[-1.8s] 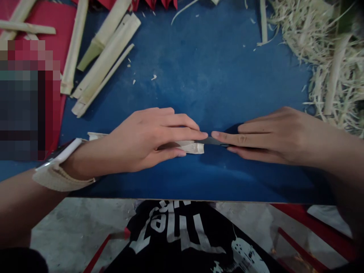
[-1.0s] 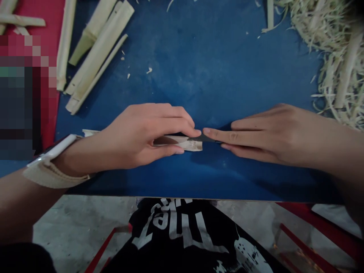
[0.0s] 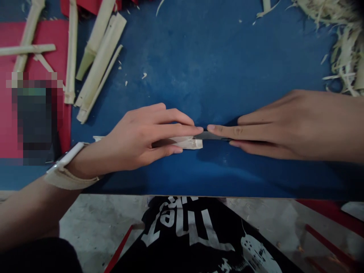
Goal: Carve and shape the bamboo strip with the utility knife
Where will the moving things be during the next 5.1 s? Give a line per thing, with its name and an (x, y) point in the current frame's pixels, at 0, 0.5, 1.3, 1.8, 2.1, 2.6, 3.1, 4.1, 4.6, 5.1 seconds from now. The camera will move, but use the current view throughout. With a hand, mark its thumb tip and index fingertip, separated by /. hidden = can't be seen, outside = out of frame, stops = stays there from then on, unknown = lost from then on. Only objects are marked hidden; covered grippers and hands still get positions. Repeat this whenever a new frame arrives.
red-handled utility knife: (220, 138) (217, 139) (221, 138) (225, 142) (226, 142) (219, 139) (216, 141) (222, 139) stops
right hand: (242, 142)/(201, 131) (233, 143)/(197, 134) (247, 142)/(208, 127) (254, 134)/(210, 128) (258, 141)/(216, 131) (246, 141)/(205, 127) (231, 143)/(195, 131) (246, 138)/(206, 124) (245, 141)/(209, 127) (237, 143)/(202, 131)

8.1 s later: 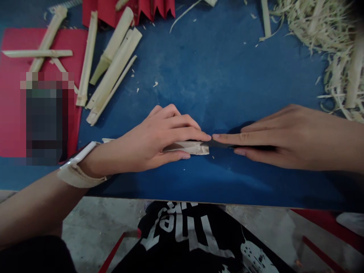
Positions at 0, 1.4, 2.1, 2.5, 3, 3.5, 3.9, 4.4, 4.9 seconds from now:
red-handled utility knife: (229, 146) (240, 144) (237, 139) (222, 149) (225, 149) (225, 150) (223, 150) (228, 147) (221, 149)
left hand: (192, 154)/(209, 141) (188, 154)/(197, 149) (184, 151)/(195, 151) (184, 149)/(195, 148) (184, 150)/(195, 149) (184, 149)/(194, 148) (184, 147)/(189, 149) stops
right hand: (240, 147)/(205, 138) (264, 139)/(220, 144) (261, 134)/(222, 140) (261, 146)/(218, 142) (256, 147)/(212, 138) (256, 149)/(209, 137) (249, 150)/(204, 134) (254, 146)/(211, 128) (247, 146)/(198, 125)

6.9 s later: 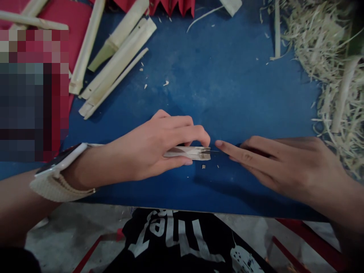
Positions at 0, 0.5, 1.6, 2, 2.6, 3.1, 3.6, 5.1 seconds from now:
red-handled utility knife: (219, 152) (215, 150) (213, 149) (212, 150) (234, 158) (238, 157) (237, 155) (239, 143)
left hand: (190, 152)/(204, 148) (190, 152)/(203, 149) (195, 159)/(202, 148) (194, 155)/(201, 149) (192, 153)/(201, 152) (188, 154)/(204, 153) (193, 153)/(199, 156) (188, 154)/(198, 159)
right hand: (245, 150)/(217, 144) (241, 147)/(215, 144) (231, 146)/(210, 143) (229, 147)/(211, 143) (243, 160)/(223, 162) (252, 154)/(216, 153) (231, 155)/(223, 161) (229, 146)/(226, 152)

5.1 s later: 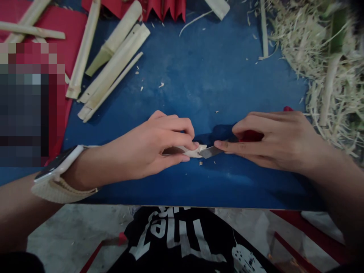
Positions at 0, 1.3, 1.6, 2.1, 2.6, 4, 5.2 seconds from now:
red-handled utility knife: (234, 140) (245, 134) (236, 143) (234, 149) (235, 151) (233, 148) (233, 147)
left hand: (186, 152)/(195, 157) (186, 152)/(191, 156) (183, 150)/(193, 160) (183, 151)/(195, 160) (183, 152)/(198, 157) (185, 154)/(193, 160) (186, 156)/(188, 156)
right hand: (224, 143)/(222, 149) (236, 133)/(234, 142) (230, 141)/(225, 150) (225, 150)/(237, 154) (235, 151)/(227, 158) (230, 146)/(230, 153) (222, 147)/(228, 154)

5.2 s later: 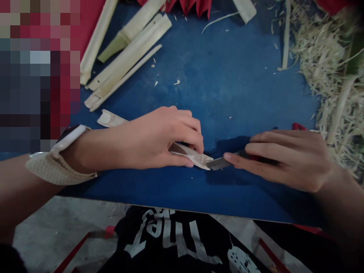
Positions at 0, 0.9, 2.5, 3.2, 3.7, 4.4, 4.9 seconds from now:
notched pale bamboo strip: (191, 154) (189, 154) (190, 154) (188, 154) (188, 153) (196, 150) (186, 123)
red-handled utility knife: (241, 154) (238, 155) hidden (226, 159) (227, 160) (246, 137) (256, 124)
left hand: (191, 158)/(193, 158) (193, 157)/(193, 158) (192, 157)/(194, 158) (194, 155)/(196, 159) (191, 157)/(194, 159) (195, 152)/(203, 156) (191, 179)/(207, 174)

